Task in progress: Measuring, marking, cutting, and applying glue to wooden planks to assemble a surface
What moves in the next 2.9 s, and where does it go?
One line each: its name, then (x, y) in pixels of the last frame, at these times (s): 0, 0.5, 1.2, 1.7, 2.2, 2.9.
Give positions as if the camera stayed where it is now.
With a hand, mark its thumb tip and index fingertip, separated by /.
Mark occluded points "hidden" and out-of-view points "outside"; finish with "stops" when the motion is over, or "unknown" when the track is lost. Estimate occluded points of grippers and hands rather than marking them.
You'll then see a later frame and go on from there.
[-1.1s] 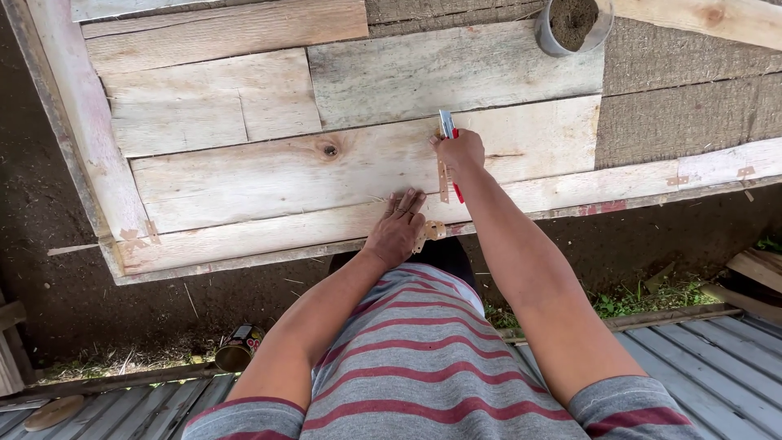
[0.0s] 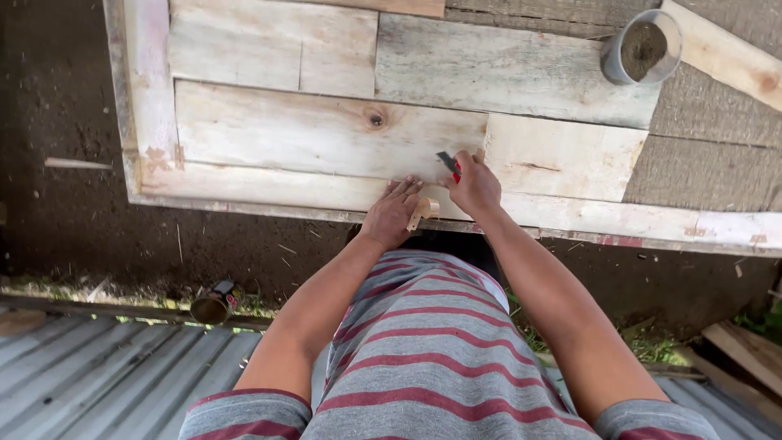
red utility knife: (451, 166) (460, 138) (459, 105) (470, 104) (506, 174) (505, 201)
curled length of brown paper tape: (424, 211) (438, 201) (446, 203) (441, 197) (447, 191) (466, 192)
left hand: (406, 221)/(418, 203) (429, 219)/(428, 202) (440, 219)/(437, 203) (444, 216)/(434, 192) (470, 202)/(457, 203) (476, 215)/(462, 202)
right hand: (446, 183)/(456, 169) (459, 154)/(462, 131) (463, 127)/(462, 107) (470, 124)/(475, 103) (500, 193)/(498, 178) (503, 205)/(511, 199)

